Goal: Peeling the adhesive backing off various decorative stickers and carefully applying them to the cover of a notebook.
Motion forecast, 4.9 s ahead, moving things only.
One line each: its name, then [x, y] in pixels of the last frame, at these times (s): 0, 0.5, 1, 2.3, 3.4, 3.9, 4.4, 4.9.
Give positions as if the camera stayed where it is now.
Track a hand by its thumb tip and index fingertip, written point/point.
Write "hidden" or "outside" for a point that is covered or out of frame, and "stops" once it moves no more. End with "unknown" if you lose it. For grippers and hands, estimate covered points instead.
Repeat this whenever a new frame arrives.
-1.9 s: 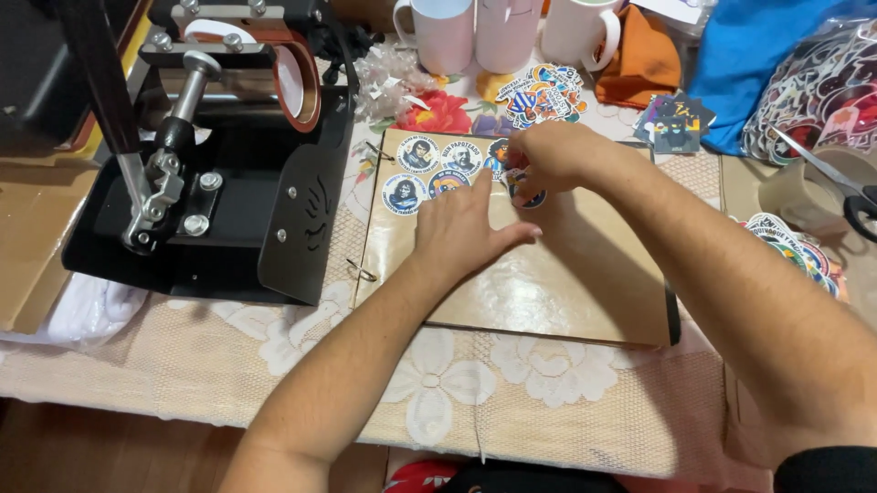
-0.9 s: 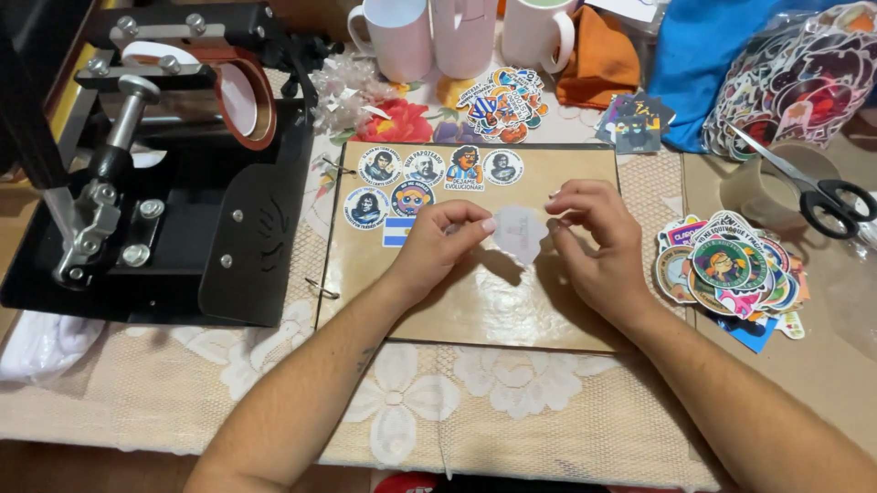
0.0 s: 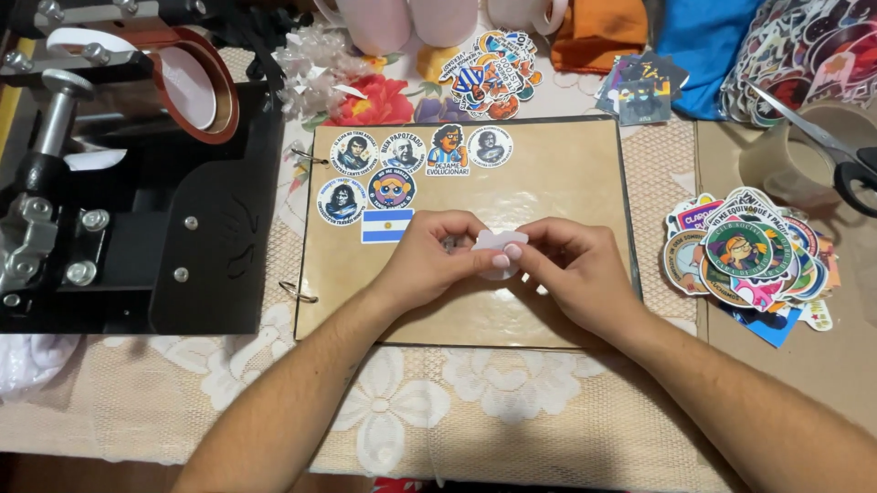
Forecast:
die-cut cartoon sticker with white back: [499, 251] [493, 237] [501, 242] [550, 216] [743, 247] stops
Argentina flag sticker: [386, 226] [386, 226] [386, 226] [386, 226] [386, 226] [390, 225] [439, 274] [520, 260]
left hand: [507, 259]/[496, 252] [504, 252]/[495, 248] [502, 251]/[494, 265] [474, 245]/[496, 229] [532, 357]/[517, 352] [523, 357]/[513, 352] [535, 294]/[546, 290] [500, 252]/[503, 270]
right hand: [507, 249]/[506, 246] [510, 254]/[505, 255] [519, 238]/[518, 250] [563, 216]/[557, 211] [395, 241]/[383, 205] [389, 209]/[384, 202] [476, 306]/[456, 291] [546, 274]/[534, 271]

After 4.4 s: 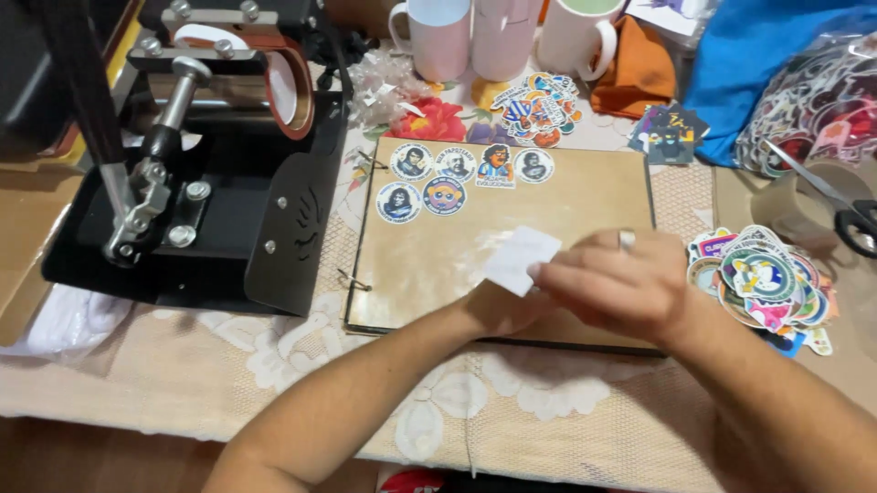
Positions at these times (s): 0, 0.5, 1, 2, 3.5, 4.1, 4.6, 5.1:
Argentina flag sticker: [519, 260] [571, 264] [553, 304] [574, 282] [572, 288] [567, 290] [659, 248] [713, 255]
left hand: [585, 295]/[592, 293] [553, 256]/[553, 273] [566, 270]/[566, 282] [584, 277]/[585, 280] [578, 297]/[569, 279] [577, 295]/[569, 272] [544, 242]/[556, 258] [570, 274]/[565, 282]
right hand: [553, 290]/[536, 276] [598, 277]/[591, 271] [572, 306]/[570, 296] [595, 272]/[590, 280] [596, 277]/[596, 286] [594, 279]/[594, 286] [688, 254]/[678, 249] [703, 261]/[730, 233]

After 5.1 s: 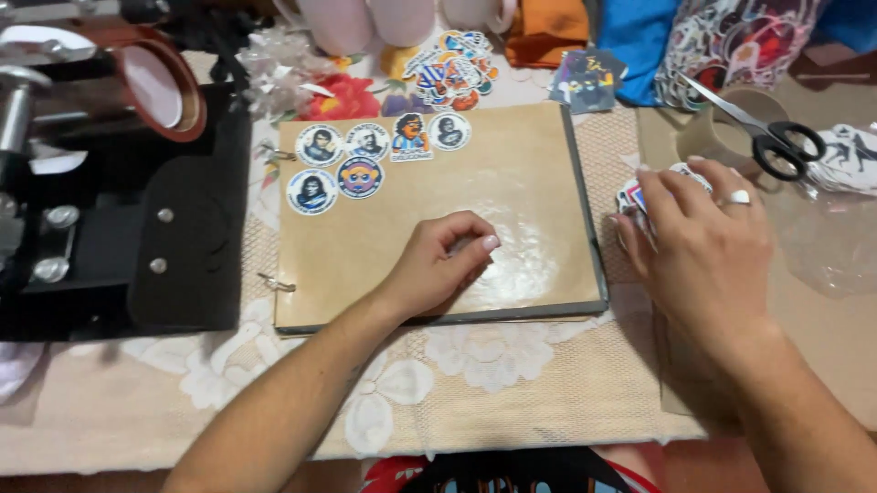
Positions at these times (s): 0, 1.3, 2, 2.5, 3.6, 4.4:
Argentina flag sticker: [640, 200] [676, 203] stops
clear plastic bag: [830, 246] [830, 246] [830, 246] [830, 246] outside [599, 225]
left hand: [495, 241]/[492, 250] [397, 178]/[401, 135] [293, 37]/[272, 38] [256, 75]/[240, 34] [579, 113]/outside [416, 194]/[425, 190]
right hand: [622, 209]/[644, 176] [443, 170]/[416, 130] [557, 257]/[534, 242] outside outside [664, 194]/[675, 99]

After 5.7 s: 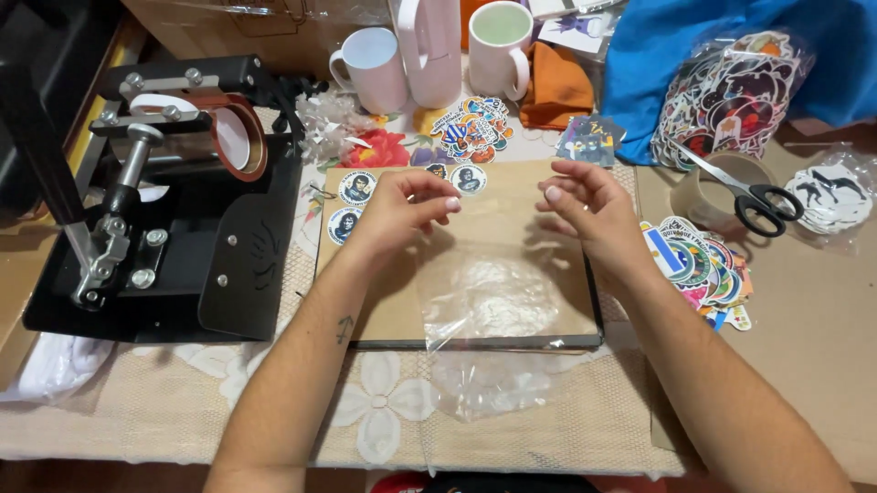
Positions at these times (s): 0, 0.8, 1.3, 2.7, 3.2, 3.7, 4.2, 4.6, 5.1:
Argentina flag sticker: [665, 252] [665, 252] [665, 252] [665, 252] [665, 252] [648, 249] [655, 237] [671, 233] [644, 229]
clear plastic bag: [486, 308] [474, 273] [467, 273] [523, 272] [505, 224] [575, 206] [570, 208] [520, 211] [527, 205]
bunch of large colorful stickers: [699, 271] [699, 271] [699, 271] [699, 271] [681, 277] [675, 273] [679, 267] [683, 261] [642, 256]
left hand: [456, 205]/[455, 192] [376, 211]/[348, 172] [547, 248]/[554, 238] [520, 216]/[523, 207] [596, 286]/[605, 269] [606, 295]/[607, 270] [607, 273]/[635, 247] [549, 251]/[565, 255] [556, 258]/[588, 224]
right hand: [538, 206]/[548, 174] [550, 227]/[557, 210] [535, 250]/[554, 214] [603, 273]/[611, 243] [687, 284]/[762, 271] [647, 277]/[698, 265] [662, 269]/[679, 252] [681, 263]/[703, 239] [636, 258]/[670, 246]

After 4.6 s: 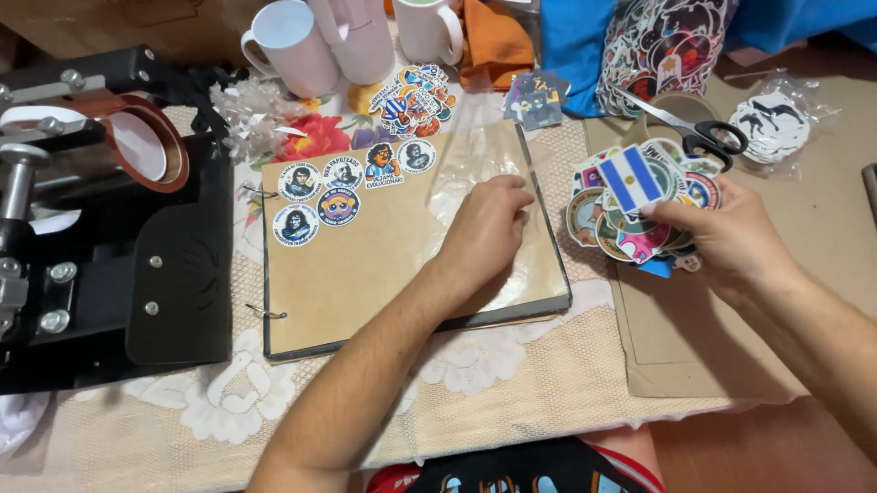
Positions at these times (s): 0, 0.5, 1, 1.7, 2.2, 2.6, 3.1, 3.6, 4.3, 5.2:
Argentina flag sticker: [629, 179] [602, 179] [577, 191] [557, 185] [556, 179] [563, 172] [571, 164] [580, 168] [515, 164] [405, 146]
clear plastic bag: [477, 178] [483, 170] [484, 171] [482, 152] [481, 138] [483, 163] [503, 134] [536, 150] [501, 180] [470, 169]
bunch of large colorful stickers: [644, 205] [604, 207] [586, 224] [553, 224] [554, 230] [552, 247] [549, 210] [537, 169] [489, 174] [414, 164]
left hand: [512, 216]/[528, 217] [519, 222]/[547, 182] [515, 231]/[557, 146] [499, 221]/[550, 138] [496, 218]/[550, 143] [506, 222]/[555, 160] [522, 214]/[563, 170] [527, 219]/[569, 167] [540, 218]/[532, 195] [500, 199]/[511, 163]
right hand: [643, 209]/[661, 181] [598, 210]/[630, 193] [570, 225]/[599, 194] [544, 211]/[548, 186] [527, 211]/[525, 193] [530, 224]/[525, 205] [541, 199]/[536, 189] [564, 179]/[572, 161] [498, 171]/[497, 159] [668, 224]/[674, 209]

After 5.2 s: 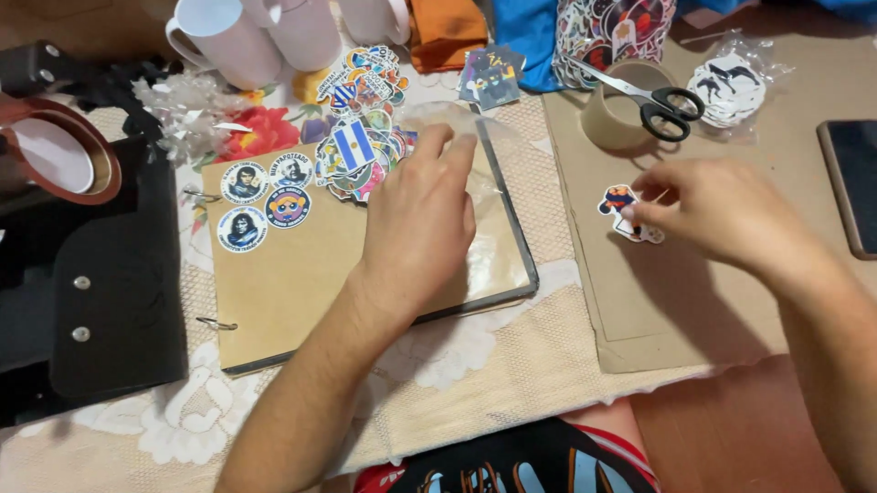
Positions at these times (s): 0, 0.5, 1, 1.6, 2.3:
clear plastic bag: [418, 164] [421, 160] [437, 165] [436, 167] [419, 172]
orange and navy figure sticker: [629, 214] [635, 214] [646, 202] [658, 202] [536, 213]
left hand: [452, 194]/[460, 155] [460, 213]/[476, 176] [495, 236]/[488, 215] [493, 216]/[484, 208] [495, 239]/[514, 167]
right hand: [627, 206]/[634, 189] [630, 234]/[633, 198] [638, 223]/[641, 187] [660, 221]/[651, 180] [518, 206]/[523, 213]

